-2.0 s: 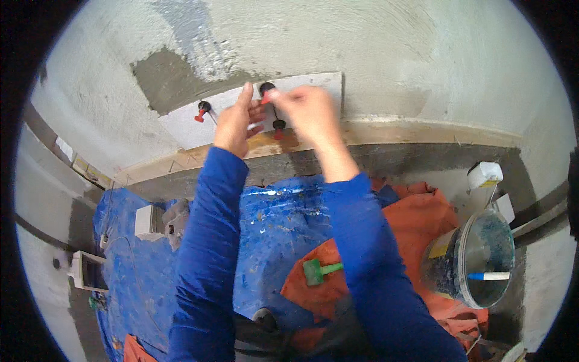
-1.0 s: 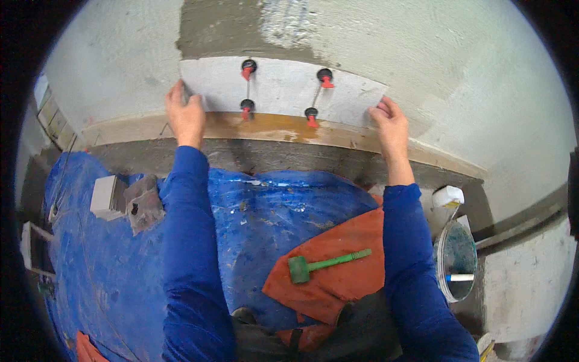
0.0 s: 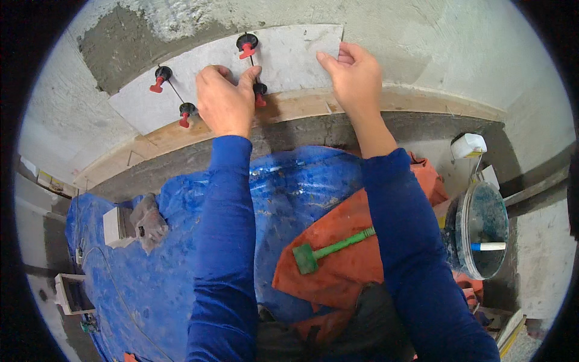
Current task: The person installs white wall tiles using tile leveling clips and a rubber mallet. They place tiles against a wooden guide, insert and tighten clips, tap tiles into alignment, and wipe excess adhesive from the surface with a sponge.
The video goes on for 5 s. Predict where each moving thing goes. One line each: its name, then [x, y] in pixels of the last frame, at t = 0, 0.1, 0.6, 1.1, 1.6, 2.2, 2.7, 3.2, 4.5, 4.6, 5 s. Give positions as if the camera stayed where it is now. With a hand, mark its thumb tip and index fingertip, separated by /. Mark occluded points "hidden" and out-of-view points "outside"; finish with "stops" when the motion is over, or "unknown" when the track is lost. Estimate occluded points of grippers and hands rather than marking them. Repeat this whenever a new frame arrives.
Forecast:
left hand: [256, 70]/[224, 75] [256, 71]/[222, 70] [261, 60]/[219, 38] [260, 60]/[221, 40] [236, 82]/[222, 67] [252, 105]/[245, 110] [261, 70]/[233, 84] [240, 74]/[221, 88] [238, 87]/[225, 101] [239, 86]/[224, 100] [249, 77]/[225, 97]
right hand: [318, 55]/[339, 46] [320, 57]/[336, 51] [302, 56]/[340, 44] [302, 56]/[339, 42] [333, 55]/[350, 42] [363, 45]/[374, 45] [333, 65]/[343, 61] [331, 63]/[336, 56] [325, 74]/[332, 74] stops

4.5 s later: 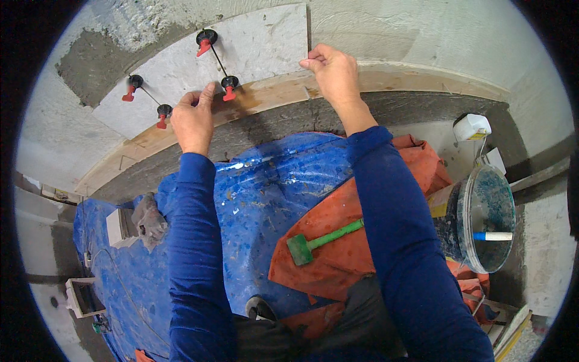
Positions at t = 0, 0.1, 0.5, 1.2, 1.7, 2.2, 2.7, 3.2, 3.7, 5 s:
green rubber mallet: [321, 241] [321, 241] [321, 241] [321, 241] [321, 241] [322, 241] [325, 179] [320, 94] [322, 94] [328, 85]
left hand: [214, 85]/[204, 99] [214, 83]/[204, 99] [223, 74]/[203, 96] [226, 73]/[204, 96] [227, 72]/[206, 97] [240, 64]/[213, 82] [260, 83]/[258, 57] [249, 94]/[254, 57] [246, 93]/[257, 60] [210, 93]/[205, 96]
right hand: [302, 60]/[310, 59] [303, 60]/[311, 60] [302, 62]/[311, 60] [302, 62]/[311, 60] [303, 63]/[313, 59] [333, 234]/[327, 230] [342, 184]/[342, 167] [332, 113]/[338, 96] [335, 115]/[339, 98] [346, 104]/[350, 91]

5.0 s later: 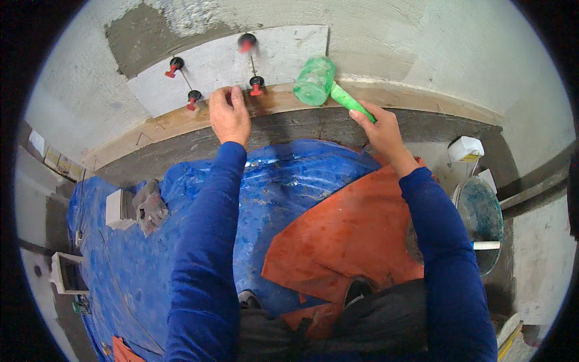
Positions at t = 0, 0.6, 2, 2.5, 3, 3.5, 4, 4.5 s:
green rubber mallet: [338, 94] [325, 92] [326, 92] [335, 87] [331, 86] [329, 81] [332, 81] [350, 91]
left hand: [237, 89]/[231, 91] [238, 91]/[240, 106] [236, 103]/[218, 108] [275, 60]/[232, 72] stops
right hand: [351, 113]/[355, 104] [346, 110]/[350, 101] [345, 110]/[352, 102] [349, 105]/[354, 97] [345, 103]/[348, 95] [342, 98]/[346, 92] [348, 96]/[342, 96] [362, 96]/[338, 103]

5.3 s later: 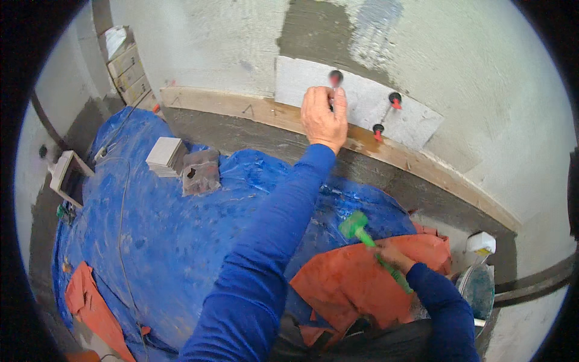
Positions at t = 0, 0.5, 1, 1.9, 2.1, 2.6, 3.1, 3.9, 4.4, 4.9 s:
green rubber mallet: [366, 240] [359, 267] stops
left hand: [342, 92]/[332, 99] [276, 93]/[266, 89] [288, 88]/[278, 82] [292, 88]/[280, 84] [291, 87]/[279, 85] [258, 71]/[263, 80] [275, 87]/[272, 87] [274, 89]/[272, 87] [279, 74]/[267, 64] [299, 83]/[296, 70]
right hand: [368, 249]/[369, 249] [401, 204]/[405, 197] [435, 147]/[452, 139] [437, 150]/[452, 142] [437, 150]/[452, 141] [436, 149]/[452, 142] [437, 149]/[453, 142] [435, 149]/[453, 141] [431, 150]/[451, 142] [428, 153]/[449, 143]

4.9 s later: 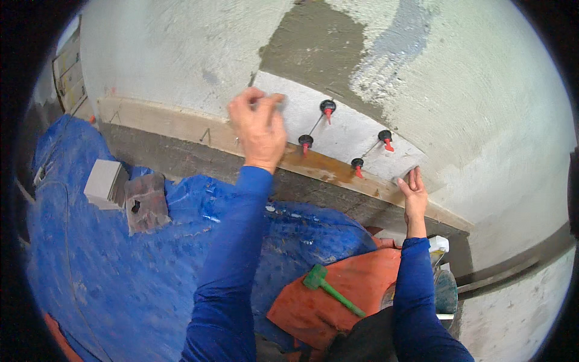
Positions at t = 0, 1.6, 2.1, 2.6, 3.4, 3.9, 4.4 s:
blue sponge: hidden hidden hidden [420, 297] [433, 305] [429, 311] [433, 300]
left hand: [278, 108]/[278, 92] [290, 90]/[317, 87] [355, 115]/[383, 107] [420, 237]/[428, 230] [427, 290]/[420, 296] [433, 301]/[428, 307] [439, 297]/[428, 300]
right hand: [399, 181]/[417, 169] [393, 180]/[409, 163] [397, 179]/[411, 161] [442, 292]/[443, 289] [436, 302]/[434, 300] [438, 302]/[440, 296] [444, 304]/[444, 301]

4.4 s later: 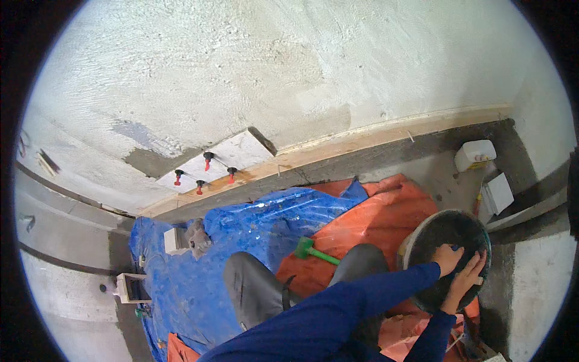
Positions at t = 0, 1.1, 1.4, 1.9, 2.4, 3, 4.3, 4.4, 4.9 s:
blue sponge: [457, 251] [369, 188] [226, 160] [220, 152] [275, 124] [208, 149] [164, 173] [164, 172] [163, 188]
left hand: [464, 247]/[455, 250] [332, 197]/[362, 188] [273, 222]/[286, 220] [269, 236]/[268, 227] [264, 233]/[264, 225] [250, 234]/[251, 226] [235, 233]/[236, 224] [235, 233]/[236, 223] [229, 232]/[230, 225]
right hand: [475, 256]/[482, 249] [357, 203]/[388, 165] [243, 170]/[215, 148] [231, 154]/[219, 145] [271, 128]/[269, 109] [205, 148]/[213, 140] [159, 175]/[163, 164] [159, 174]/[162, 163] [157, 190]/[163, 178]

